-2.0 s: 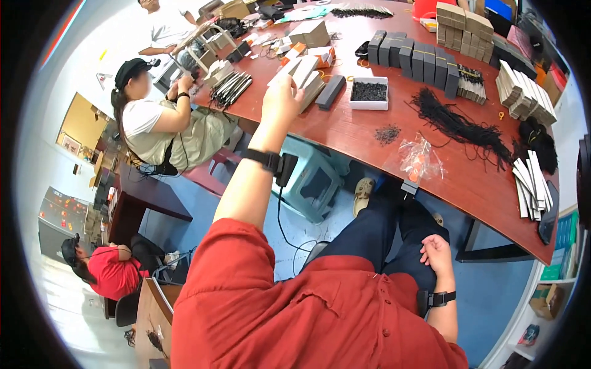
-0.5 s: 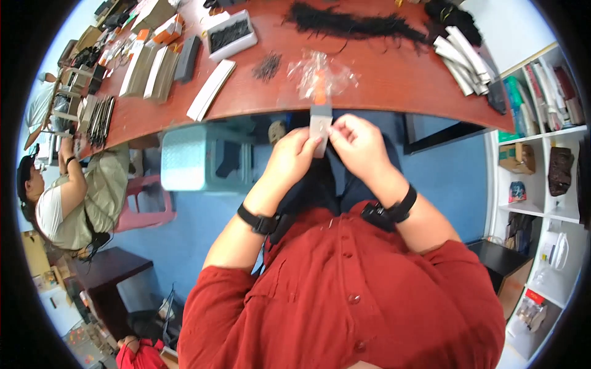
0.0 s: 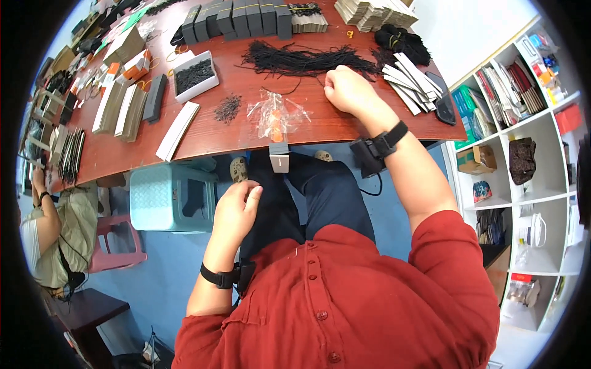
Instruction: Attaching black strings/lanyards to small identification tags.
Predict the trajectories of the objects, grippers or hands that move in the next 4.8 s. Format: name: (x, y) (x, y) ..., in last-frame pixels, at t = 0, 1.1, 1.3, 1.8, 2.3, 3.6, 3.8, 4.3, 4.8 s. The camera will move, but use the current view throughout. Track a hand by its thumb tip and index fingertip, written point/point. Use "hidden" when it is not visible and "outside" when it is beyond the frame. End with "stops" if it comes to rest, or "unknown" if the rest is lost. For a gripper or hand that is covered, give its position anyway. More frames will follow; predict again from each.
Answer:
thin black string: (321, 81) (332, 162) (326, 169) (298, 196) (316, 193) (314, 185) (302, 180) (291, 203) (293, 204)
left hand: (262, 189)/(259, 187) (312, 172)/(319, 172) (272, 184)/(278, 184) (257, 206)/(262, 204) (269, 217)/(273, 217) (249, 202)/(256, 200) (236, 191)/(242, 185) (284, 207)/(286, 180) (291, 205)/(290, 200)
right hand: (328, 86)/(331, 85) (353, 163)/(353, 160) (371, 159)/(372, 163) (363, 172)/(353, 186) (370, 153)/(359, 159) (383, 147)/(368, 158) (367, 155)/(355, 166) (296, 209)/(297, 211) (296, 211)/(289, 205)

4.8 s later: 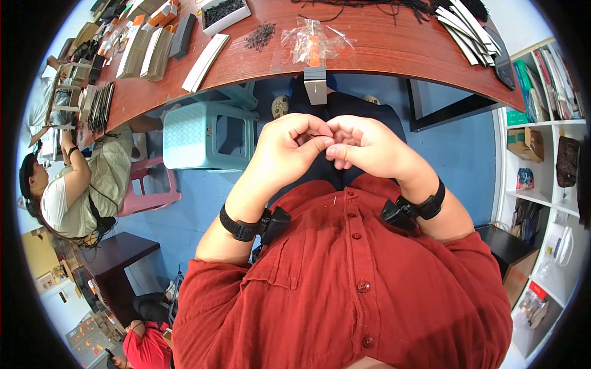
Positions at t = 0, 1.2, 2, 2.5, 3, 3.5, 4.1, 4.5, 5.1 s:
thin black string: (328, 138) (332, 133) (342, 124) (341, 124) (339, 109) (334, 117) (333, 115) (335, 123) (326, 122)
tiny black string fastener: hidden hidden hidden (250, 41) (269, 55) (329, 120) hidden hidden hidden
left hand: (326, 139)/(325, 134) (320, 129)/(319, 127) (244, 46)/(237, 48) (245, 41)/(239, 41) (264, 56)/(260, 57) (326, 123)/(328, 109) (331, 128)/(322, 108) (339, 141)/(318, 121) (317, 137)/(309, 137)
right hand: (330, 146)/(323, 139) (330, 136)/(325, 129) (342, 113)/(342, 115) (340, 113)/(341, 115) (341, 102)/(340, 103) (340, 110)/(337, 117) (335, 115)/(335, 115) (338, 123)/(339, 124) (329, 118)/(332, 117)

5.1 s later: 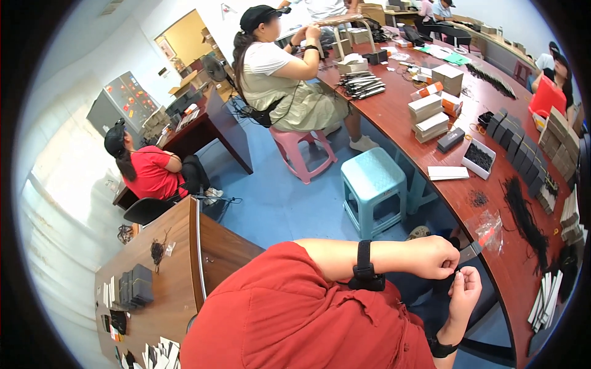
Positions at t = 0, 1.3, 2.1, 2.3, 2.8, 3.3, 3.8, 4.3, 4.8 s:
thin black string: (456, 271) hidden (430, 261) (438, 267) (443, 266) (464, 275) (458, 265) (457, 270) (455, 277)
left hand: (449, 271)/(446, 268) (450, 293)/(449, 287) (426, 262)/(424, 259) (433, 268)/(431, 265) (436, 267)/(434, 264) (453, 266)/(449, 265) (452, 264)/(450, 259) (449, 269)/(452, 265) (452, 273)/(459, 269)
right hand: (457, 271)/(458, 272) (451, 290)/(451, 292) (430, 262)/(431, 262) (436, 268)/(437, 268) (443, 266)/(443, 267) (463, 275)/(463, 279) (456, 268)/(457, 271) (457, 270)/(457, 271) (455, 277)/(455, 278)

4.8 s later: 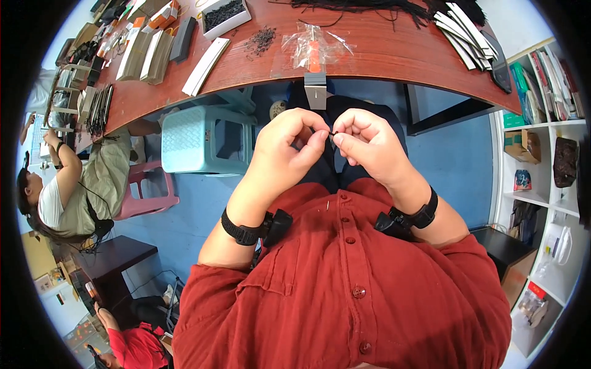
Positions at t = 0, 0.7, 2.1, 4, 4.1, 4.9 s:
thin black string: (333, 135) (325, 132) (330, 152) (332, 137) (332, 137) (332, 143)
tiny black string fastener: (330, 133) (319, 126) (327, 151) (330, 136) (330, 135) (331, 142)
left hand: (325, 134)/(325, 123) (319, 120)/(322, 120) (324, 153)/(322, 154) (320, 139)/(321, 134) (320, 138)/(320, 134) (325, 143)/(324, 143)
right hand: (334, 135)/(334, 135) (329, 135)/(327, 142) (333, 152)/(333, 153) (336, 139)/(337, 133) (335, 138)/(336, 132) (338, 146)/(331, 136)

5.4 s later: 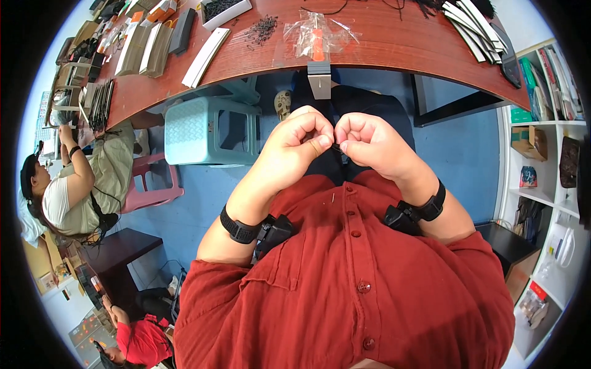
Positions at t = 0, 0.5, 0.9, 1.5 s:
thin black string: (336, 148) (330, 136) (335, 102) (327, 95)
left hand: (329, 140)/(329, 140) (317, 128)/(317, 131) (320, 133)/(319, 134) (311, 124)/(312, 113)
right hand: (340, 148)/(341, 146) (339, 138)/(336, 139) (341, 111)/(328, 104) (332, 102)/(328, 97)

